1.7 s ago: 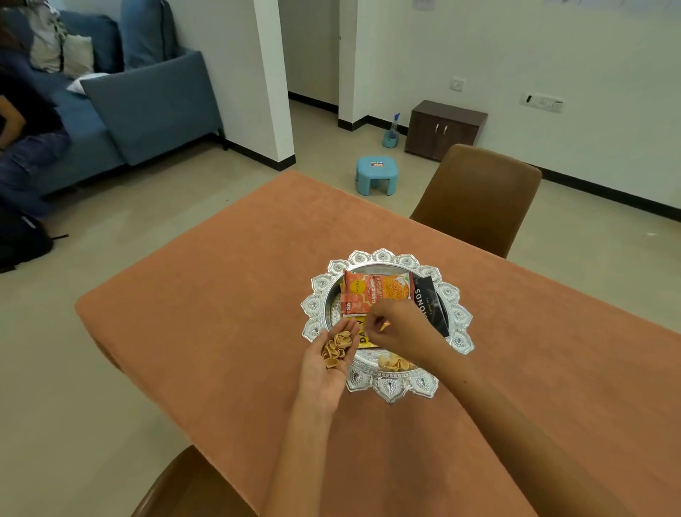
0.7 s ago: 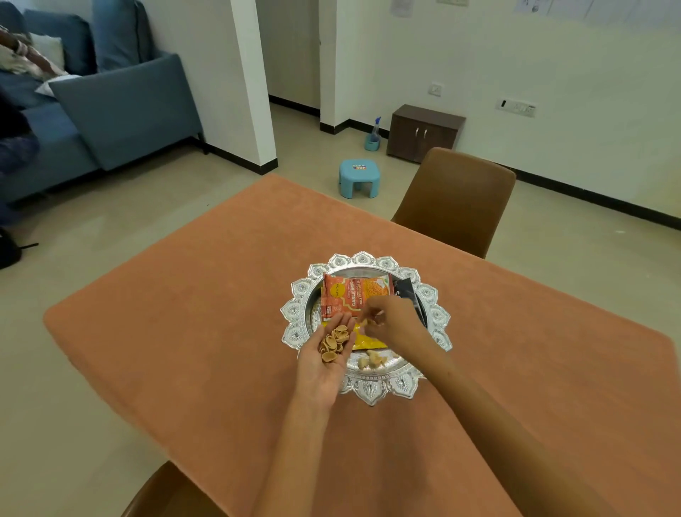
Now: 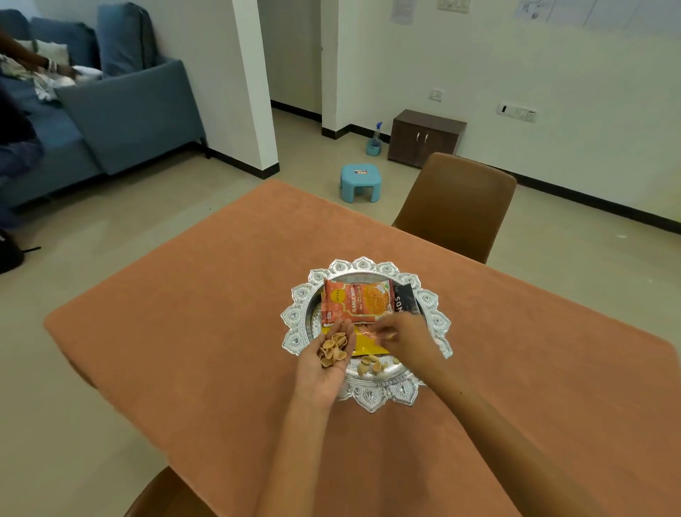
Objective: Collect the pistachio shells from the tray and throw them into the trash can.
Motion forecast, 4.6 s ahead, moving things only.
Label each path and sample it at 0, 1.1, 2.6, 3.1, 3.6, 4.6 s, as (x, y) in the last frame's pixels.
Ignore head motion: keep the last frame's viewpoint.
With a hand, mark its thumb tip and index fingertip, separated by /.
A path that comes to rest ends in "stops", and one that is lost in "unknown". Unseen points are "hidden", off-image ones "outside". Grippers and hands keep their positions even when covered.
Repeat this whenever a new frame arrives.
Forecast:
handful of pistachio shells: (332, 350) (325, 350) (310, 352) (317, 354) (322, 353) (313, 357)
left hand: (329, 331)/(347, 321) (321, 331)/(335, 326) (305, 334)/(324, 326) (310, 336)/(330, 329) (316, 334)/(337, 326) (306, 340)/(327, 333)
right hand: (377, 338)/(369, 326) (341, 321)/(333, 317) (362, 366)/(357, 361) (364, 348)/(363, 353) (358, 328)/(357, 326) (361, 366)/(352, 362)

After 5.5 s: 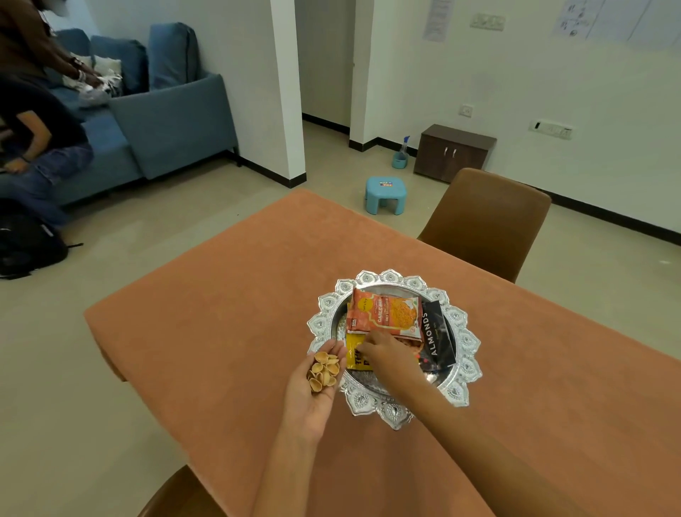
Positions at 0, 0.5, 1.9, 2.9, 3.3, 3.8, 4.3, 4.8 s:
handful of pistachio shells: (323, 371) (350, 367) (364, 373) (334, 379) (353, 377) (339, 373) (339, 373) (344, 377)
yellow nut packet: (358, 353) (358, 353) (358, 353) (358, 353) (358, 353) (378, 341) (377, 334) (379, 347)
left hand: (318, 352)/(339, 347) (344, 349)/(365, 344) (358, 357)/(380, 352) (325, 361)/(348, 356) (345, 358)/(360, 356) (333, 357)/(354, 350) (332, 357)/(355, 352) (335, 359)/(359, 354)
right hand: (376, 368)/(366, 360) (372, 335)/(368, 332) (418, 379)/(422, 380) (388, 378)/(389, 381) (360, 355)/(358, 350) (385, 353)/(380, 329) (395, 344)/(392, 333) (399, 369)/(398, 367)

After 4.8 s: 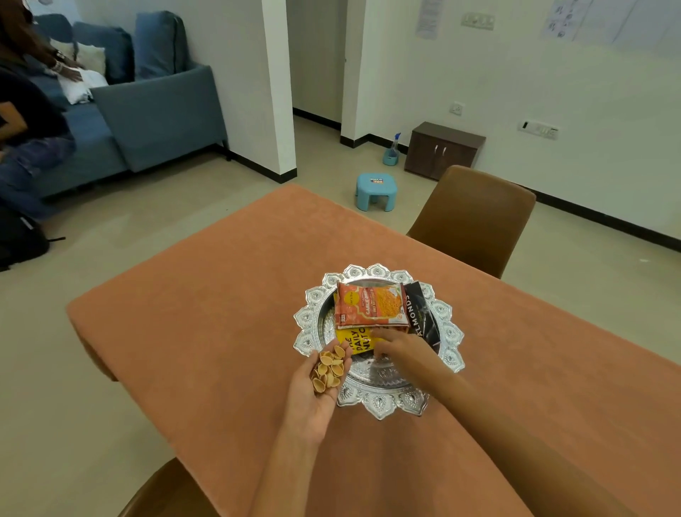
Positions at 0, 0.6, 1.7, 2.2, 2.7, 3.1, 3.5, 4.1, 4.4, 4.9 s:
handful of pistachio shells: (329, 369) (332, 371) (344, 376) (356, 419) (368, 468) (317, 484) (295, 490) outside outside hidden
single pistachio shell: hidden hidden hidden hidden hidden outside (343, 502) hidden hidden hidden
left hand: (321, 351)/(344, 347) (324, 351)/(348, 347) (340, 354)/(354, 350) unknown
right hand: (384, 362)/(383, 360) (386, 370)/(382, 367) (353, 355)/(349, 354) (423, 379)/(409, 367) (426, 460)/(410, 463) (348, 513)/(332, 480) (338, 515)/(332, 487) outside outside unknown

